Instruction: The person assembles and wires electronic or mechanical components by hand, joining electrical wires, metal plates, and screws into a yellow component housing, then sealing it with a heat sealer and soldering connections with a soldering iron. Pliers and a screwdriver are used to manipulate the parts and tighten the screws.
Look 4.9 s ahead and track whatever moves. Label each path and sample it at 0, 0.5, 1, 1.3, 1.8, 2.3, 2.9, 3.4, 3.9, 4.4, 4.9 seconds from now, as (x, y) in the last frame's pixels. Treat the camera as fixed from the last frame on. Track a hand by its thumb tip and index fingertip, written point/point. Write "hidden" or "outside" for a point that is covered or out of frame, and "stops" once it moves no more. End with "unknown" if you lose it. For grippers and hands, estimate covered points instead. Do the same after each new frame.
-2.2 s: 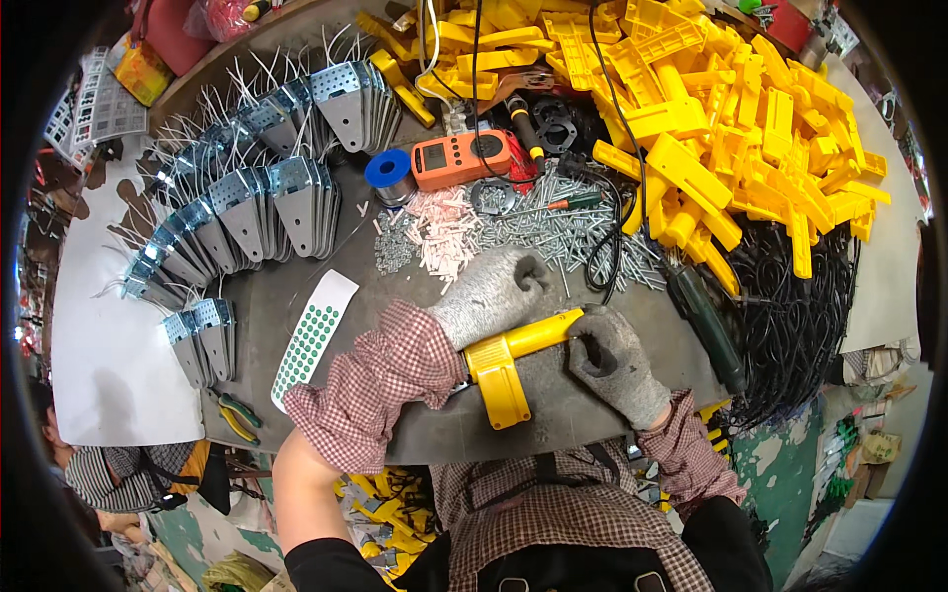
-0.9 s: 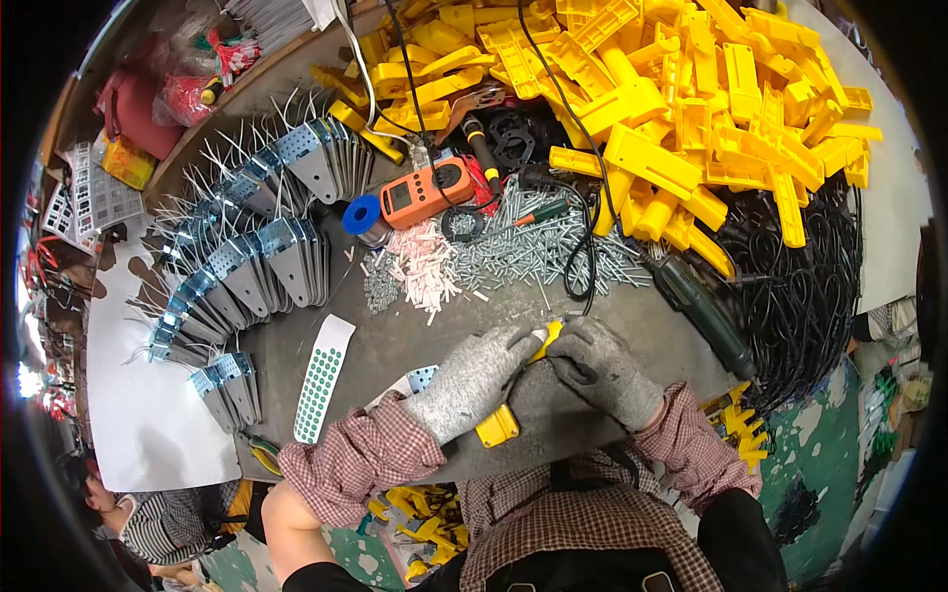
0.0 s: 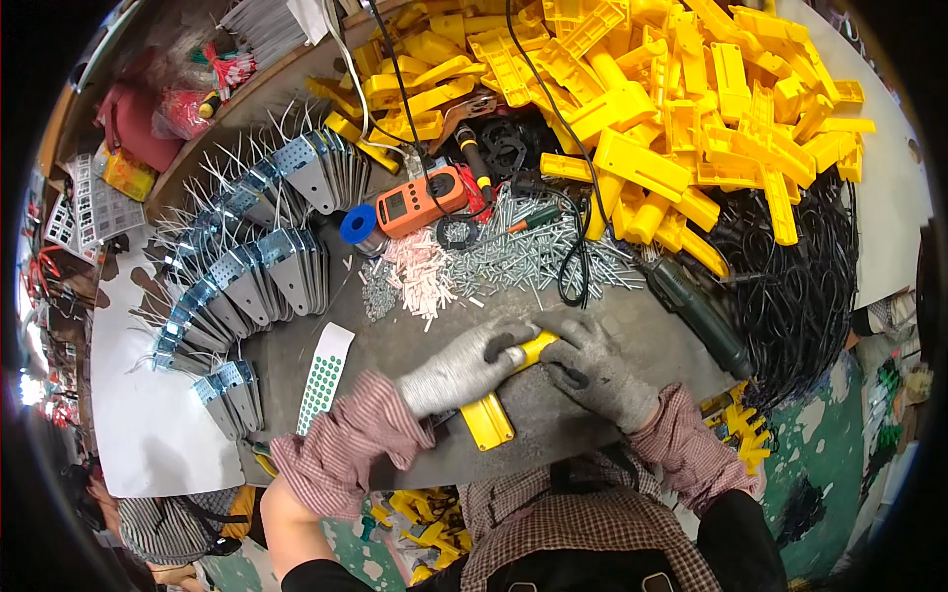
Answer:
yellow tool housing with metal heating plate: (483, 400) (477, 383) (473, 386) (469, 384) (469, 384) (469, 384) (475, 406) (482, 408) (495, 383) (503, 433) (499, 443)
dark green electric screwdriver: (698, 314) (698, 314) (698, 314) (698, 314) (698, 314) (698, 314) (698, 314) (698, 314) (693, 305) (630, 317) (594, 310)
left hand: (522, 354)/(531, 326) (505, 300)/(513, 277) (446, 376)/(477, 345) (477, 329)/(490, 296) (492, 274)/(504, 244) (505, 311)/(515, 297) (491, 366)/(509, 340) (486, 374)/(486, 360) (503, 382)/(503, 337) (554, 375)/(548, 333) (541, 389)/(545, 338)
right hand: (551, 361)/(547, 353) (552, 362)/(531, 340) (540, 371)/(525, 338) (544, 311)/(543, 291) (534, 284)/(528, 259) (577, 396)/(566, 379) (517, 399)/(502, 383) (508, 412)/(488, 403) (694, 343)/(710, 290) (640, 386)/(577, 312) (598, 373)/(543, 306)

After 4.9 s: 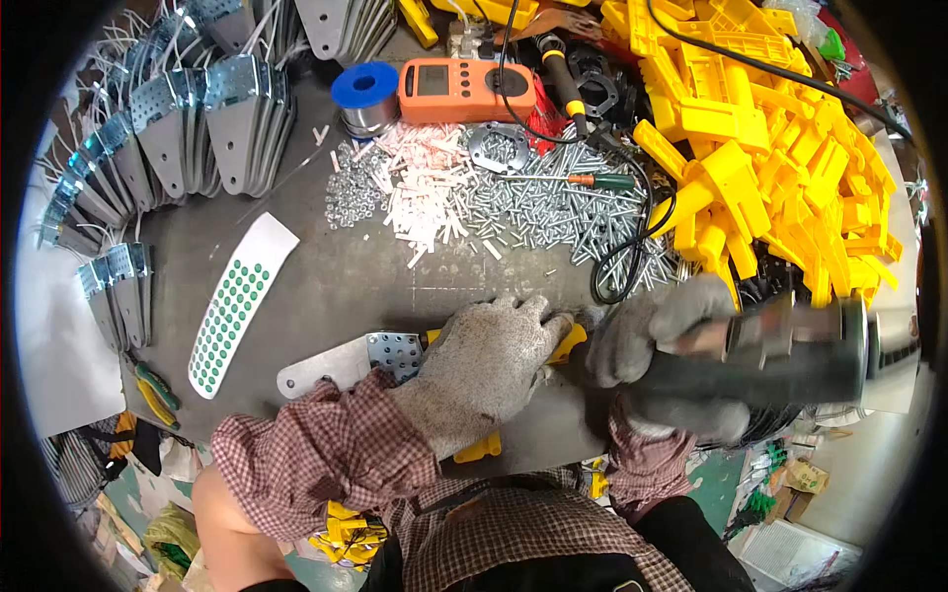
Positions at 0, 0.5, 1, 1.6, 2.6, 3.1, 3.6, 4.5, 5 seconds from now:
yellow tool housing with metal heating plate: (477, 441) (477, 449) (529, 377) (517, 386) (495, 346) (492, 394) (498, 417) (477, 373) (485, 385)
dark green electric screwdriver: (741, 360) (727, 386) (562, 591) outside (622, 549) (635, 391) (564, 414) (667, 334) (644, 332)
left hand: (534, 381)/(556, 323) (541, 375)/(541, 320) (556, 349)/(554, 299) (547, 351)/(547, 313) (548, 357)/(549, 308) (475, 401)/(477, 333) (472, 397)/(479, 321) (359, 277)/(346, 257) (429, 410)/(419, 383)
right hand: (735, 439)/(667, 322) (690, 455)/(651, 361) (532, 558)/(485, 527) outside/(616, 525) (580, 564)/(523, 516) (574, 442)/(499, 357) (609, 441)/(604, 377) (727, 321)/(716, 297) (715, 314)/(697, 290)

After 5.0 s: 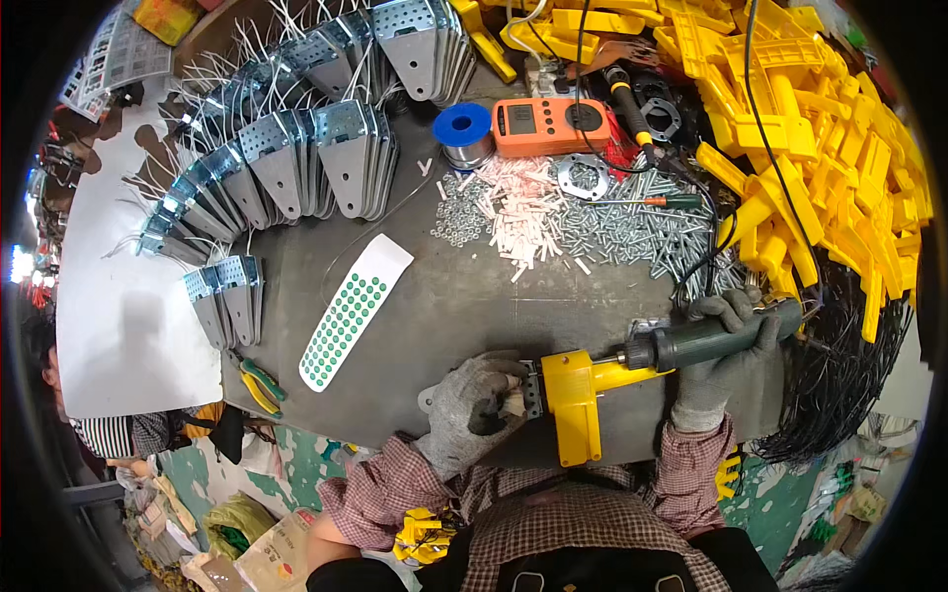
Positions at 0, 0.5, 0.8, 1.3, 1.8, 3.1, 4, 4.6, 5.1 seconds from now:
yellow tool housing with metal heating plate: (570, 388) (568, 388) (569, 388) (570, 390) (570, 390) (558, 383) (558, 388) (552, 391) (545, 387)
dark green electric screwdriver: (711, 337) (702, 339) (703, 338) (694, 335) (691, 333) (762, 411) (693, 392) (685, 396) (706, 386)
left hand: (519, 409)/(513, 383) (524, 393)/(512, 375) (522, 388)/(514, 371) (521, 391)/(521, 373) (525, 394)/(523, 379) (423, 234)/(412, 221) (533, 427)/(515, 405) (528, 428)/(515, 406) (516, 422)/(512, 399)
right hand: (775, 319)/(758, 296) (786, 326)/(768, 298) (788, 335)/(772, 305) (795, 337)/(777, 310) (802, 340)/(777, 310) (796, 363)/(784, 324) (799, 372)/(779, 343) (791, 377)/(775, 343) (784, 374)/(766, 349)

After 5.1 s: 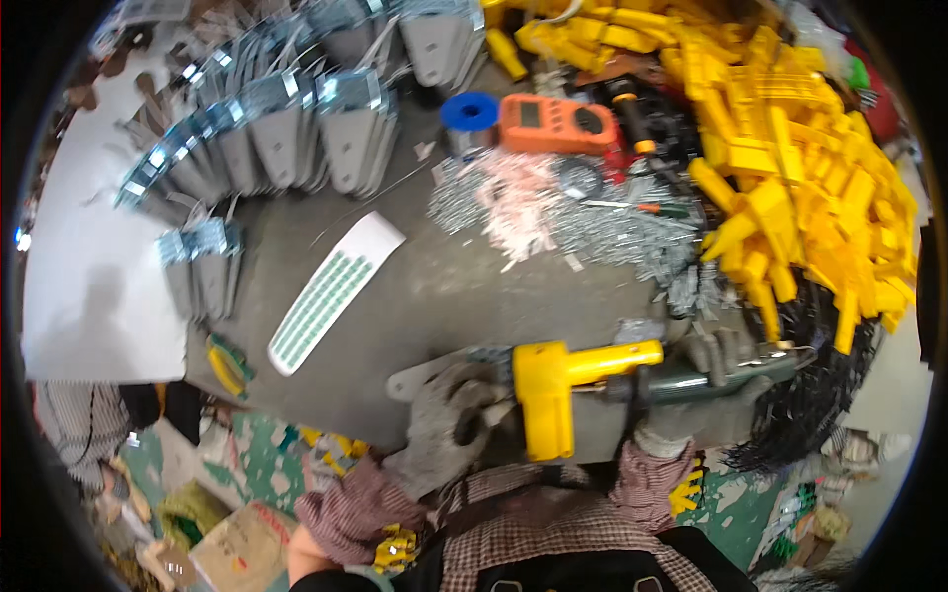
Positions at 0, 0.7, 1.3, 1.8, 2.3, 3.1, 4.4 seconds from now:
yellow tool housing with metal heating plate: (545, 376) (565, 388) (585, 457) (538, 484) (466, 396) (466, 396) (504, 378)
dark green electric screwdriver: (708, 377) (717, 387) (751, 385) hidden hidden (760, 398) (760, 398)
white sheet of green stickers: (332, 292) (332, 292) (332, 292) (332, 292) (362, 270) (344, 298) (324, 262)
black power cord with plug: (684, 284) (684, 284) (684, 284) (664, 285) (631, 199) (651, 201) (606, 209)
left hand: (500, 417)/(498, 392) (500, 412)/(493, 395) (491, 434)/(479, 399) (465, 440)/(454, 415) (363, 275)/(336, 238) (325, 264)/(341, 262) (517, 337)/(513, 273)
right hand: (767, 380)/(751, 357) (754, 393)/(732, 367) (721, 393)/(747, 351) (687, 174)/(680, 160) (596, 115)/(596, 113) (375, 310)/(357, 278) (584, 122)/(572, 113)

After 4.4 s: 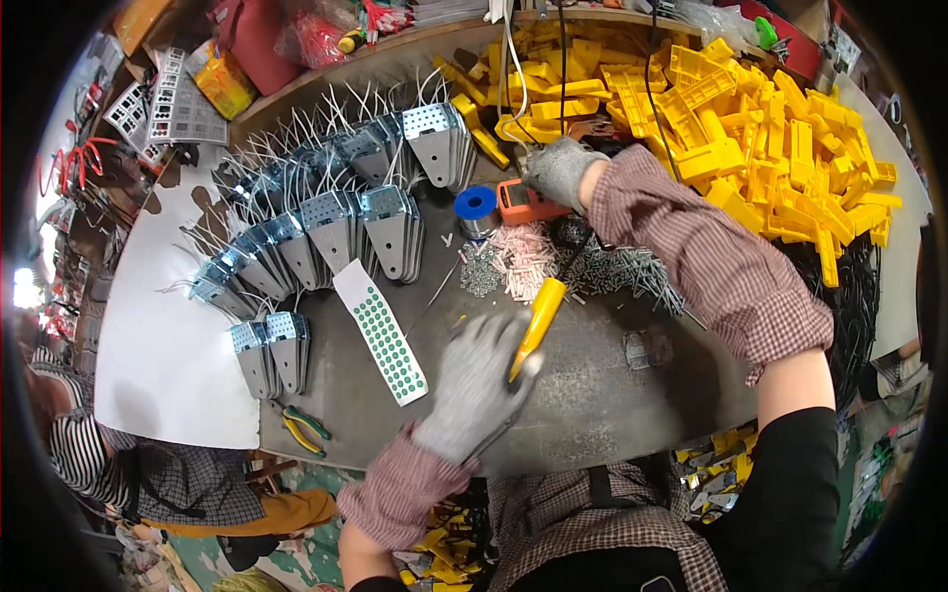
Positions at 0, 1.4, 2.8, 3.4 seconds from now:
left hand: (538, 360)/(523, 313) (326, 418)/(326, 400) (609, 398)/(613, 370) (591, 430)/(590, 388)
right hand: (554, 188)/(545, 183) (529, 459)/(518, 452) (653, 355)/(652, 333) (738, 223)/(739, 175)

